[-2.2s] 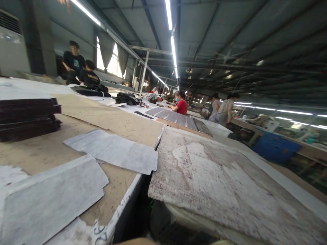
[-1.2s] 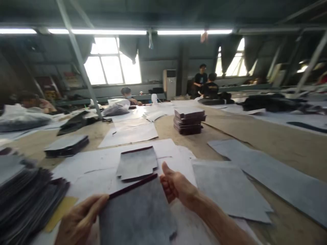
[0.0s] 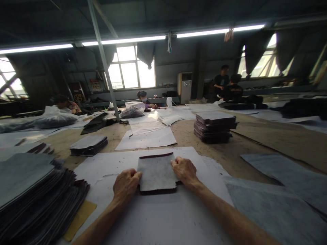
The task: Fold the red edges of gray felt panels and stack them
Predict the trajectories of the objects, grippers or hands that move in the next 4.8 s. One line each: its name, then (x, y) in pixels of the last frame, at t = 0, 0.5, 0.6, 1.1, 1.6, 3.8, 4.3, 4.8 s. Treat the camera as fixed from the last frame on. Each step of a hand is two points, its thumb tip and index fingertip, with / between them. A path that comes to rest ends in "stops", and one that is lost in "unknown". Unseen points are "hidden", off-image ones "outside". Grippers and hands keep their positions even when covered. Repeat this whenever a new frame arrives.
gray felt panel with red edge: (271, 211) (271, 211) (271, 211) (280, 224) (288, 219) hidden outside outside
left hand: (140, 172)/(137, 180) (138, 172)/(131, 175) (136, 170)/(128, 171) (183, 208)/(182, 199) (260, 241)/(268, 233) (243, 204)/(238, 192) unknown
right hand: (172, 161)/(175, 162) (172, 163)/(177, 161) (177, 170)/(181, 168) outside outside unknown

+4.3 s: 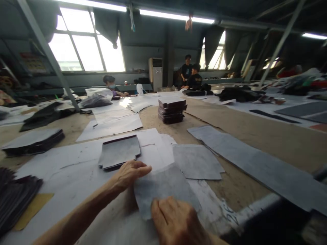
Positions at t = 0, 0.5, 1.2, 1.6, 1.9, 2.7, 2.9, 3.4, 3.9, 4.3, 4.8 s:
gray felt panel with red edge: (166, 193) (128, 222) (138, 218) (135, 218) (137, 223) (135, 224) (134, 222) (141, 214) (124, 217) (122, 213) (124, 214)
right hand: (163, 210)/(152, 204) (125, 212)/(132, 209) (147, 184)/(142, 187) (145, 190)/(141, 191) (145, 189)/(141, 191) (146, 188)/(134, 187) (143, 189)/(130, 188) (149, 171)/(141, 177) (122, 192)/(117, 199) (127, 192)/(114, 190) (129, 195)/(109, 191)

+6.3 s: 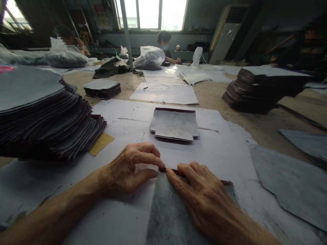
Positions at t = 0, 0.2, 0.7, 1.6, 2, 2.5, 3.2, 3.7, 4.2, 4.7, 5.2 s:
gray felt panel with red edge: (184, 210) (188, 216) (206, 223) (215, 222) (215, 220) (219, 221) (207, 227) (210, 236) (219, 211) (187, 151) (172, 127)
left hand: (157, 173)/(166, 172) (158, 178)/(170, 177) (193, 181)/(202, 178) (214, 187)/(240, 190) (211, 189)/(241, 190) (218, 195)/(241, 193) (214, 187)/(222, 185) (219, 189)/(219, 191) (224, 186)/(217, 193) (165, 117)/(163, 124) (158, 106)/(156, 106)
right hand: (185, 185)/(166, 174) (207, 176)/(192, 169) (301, 230)/(267, 209) (268, 220)/(235, 190) (268, 221)/(235, 190) (282, 210)/(258, 195) (272, 212)/(247, 193) (268, 205)/(252, 198) (269, 187)/(257, 197) (218, 119)/(218, 130) (192, 110)/(195, 110)

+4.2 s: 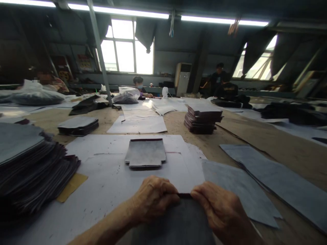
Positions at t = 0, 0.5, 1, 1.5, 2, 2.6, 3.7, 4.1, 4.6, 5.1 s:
gray felt panel with red edge: (174, 221) (154, 174) (146, 154) stops
gray felt panel with red edge: (240, 189) (240, 189) (240, 189) (240, 189) (240, 189) (231, 187) (162, 238) (160, 241) (160, 244) outside
left hand: (178, 198)/(175, 206) (135, 149)/(134, 154) (133, 138)/(130, 138) (132, 139)/(133, 135) (152, 154)/(152, 151) (150, 160)/(148, 155) (144, 198)/(152, 188) (153, 193)/(163, 193) (152, 198)/(163, 200) (151, 198)/(163, 200)
right hand: (197, 190)/(195, 200) (172, 145)/(174, 153) (160, 138)/(162, 137) (158, 139)/(161, 137) unknown

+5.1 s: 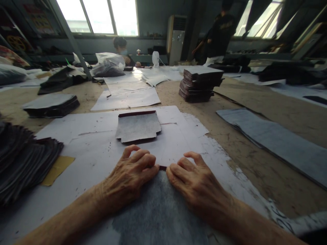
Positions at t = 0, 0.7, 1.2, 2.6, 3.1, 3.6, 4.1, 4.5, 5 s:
gray felt panel with red edge: (161, 209) (156, 205) (155, 202) (171, 203) (170, 201) (171, 203) (168, 205) (160, 204) (172, 205)
left hand: (149, 169)/(161, 169) (139, 165)/(154, 164) (133, 154)/(144, 141) (182, 173)/(201, 172) (184, 179)/(200, 175) (170, 172)/(192, 165) (167, 177)/(184, 173) (153, 164)/(162, 160) (136, 176)/(147, 172)
right hand: (176, 177)/(167, 175) (180, 176)/(168, 174) (175, 178)/(169, 178) (223, 195)/(202, 177) (222, 190)/(206, 174) (220, 192)/(199, 176) (201, 186)/(182, 176) (201, 190)/(179, 176) (189, 168)/(184, 174)

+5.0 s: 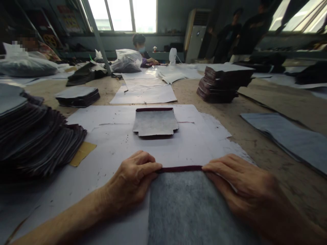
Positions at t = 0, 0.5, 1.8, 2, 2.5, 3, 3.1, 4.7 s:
gray felt panel with red edge: (189, 206) (186, 204) (176, 199) (175, 198) (175, 199) (179, 206) (179, 209) (168, 165)
left hand: (154, 171)/(165, 168) (149, 172)/(162, 172) (149, 198)/(157, 185) (149, 196)/(157, 184) (148, 199)/(157, 185) (148, 201)/(159, 188) (144, 201)/(158, 186) unknown
right hand: (213, 170)/(206, 176) (201, 159)/(190, 156) (172, 179)/(153, 170) (172, 179)/(154, 169) (176, 173)/(158, 166) (175, 171)/(167, 168) (174, 173)/(169, 172) (194, 155)/(195, 164)

